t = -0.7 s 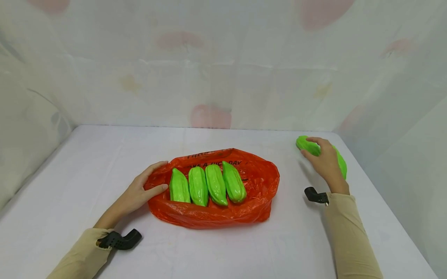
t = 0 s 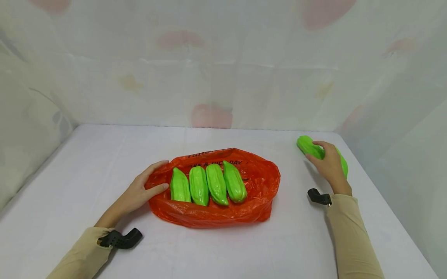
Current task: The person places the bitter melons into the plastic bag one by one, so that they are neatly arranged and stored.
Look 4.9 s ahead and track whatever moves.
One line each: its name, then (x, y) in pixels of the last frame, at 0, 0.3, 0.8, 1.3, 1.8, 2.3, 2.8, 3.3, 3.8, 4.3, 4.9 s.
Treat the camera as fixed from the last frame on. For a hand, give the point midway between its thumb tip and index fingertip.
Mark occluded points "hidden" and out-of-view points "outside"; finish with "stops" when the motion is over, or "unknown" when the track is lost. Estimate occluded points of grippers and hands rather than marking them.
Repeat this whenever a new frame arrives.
green bitter melon: (310, 148) (310, 148) (308, 150) (308, 151) (305, 155) (303, 155) (302, 155) (300, 154) (299, 150) (296, 147) (289, 145)
right hand: (307, 148) (308, 150) (307, 152) (305, 153) (302, 155) (299, 155) (296, 154) (294, 153) (293, 149) (290, 145) (283, 142)

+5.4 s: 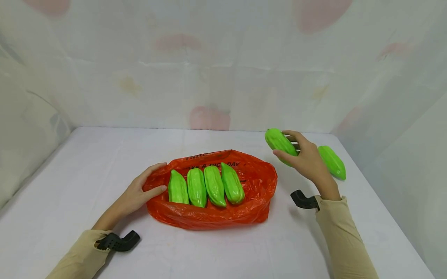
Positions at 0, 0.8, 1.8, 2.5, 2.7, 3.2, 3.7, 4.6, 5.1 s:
green bitter melon: (281, 145) (269, 146) (249, 154) (244, 165) (244, 168) (245, 171) (247, 176) stops
right hand: (274, 141) (263, 143) (241, 153) (235, 162) (236, 165) (238, 169) (240, 171) (243, 166) (253, 159)

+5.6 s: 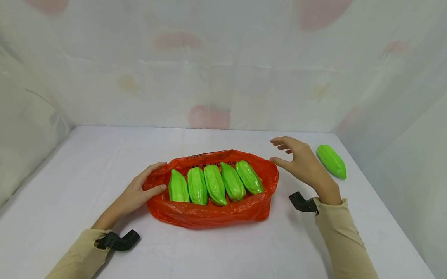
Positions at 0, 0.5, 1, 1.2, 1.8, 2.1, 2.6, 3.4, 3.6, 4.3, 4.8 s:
green bitter melon: (331, 161) (331, 161) (331, 161) (331, 161) (331, 161) (331, 161) (330, 158) (328, 159) (325, 160) (321, 160) (318, 160)
right hand: (267, 151) (279, 148) (296, 145) (302, 146) (312, 148) (317, 150) (321, 155) (323, 157) (320, 158) (317, 160) (312, 159)

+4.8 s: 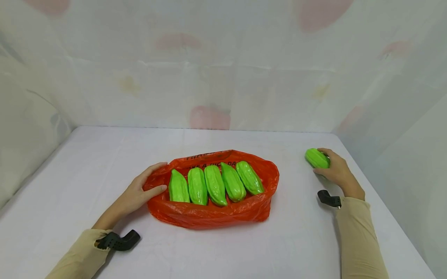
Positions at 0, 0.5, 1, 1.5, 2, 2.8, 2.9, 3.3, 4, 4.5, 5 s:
green bitter melon: (318, 160) (312, 159) (306, 157) (300, 153) (295, 151) (287, 149) (287, 149) (282, 148) (273, 150) (258, 157) (239, 175)
right hand: (313, 160) (305, 159) (300, 157) (295, 154) (290, 152) (282, 150) (280, 150) (277, 150) (266, 152) (253, 161) (233, 178)

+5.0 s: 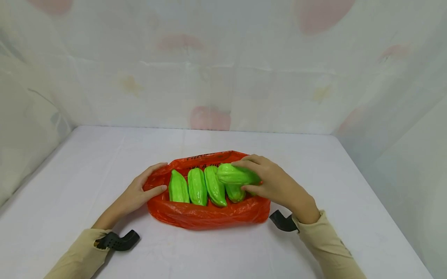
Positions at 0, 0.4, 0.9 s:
green bitter melon: (239, 175) (235, 189) (232, 200)
right hand: (232, 179) (229, 192) (230, 202)

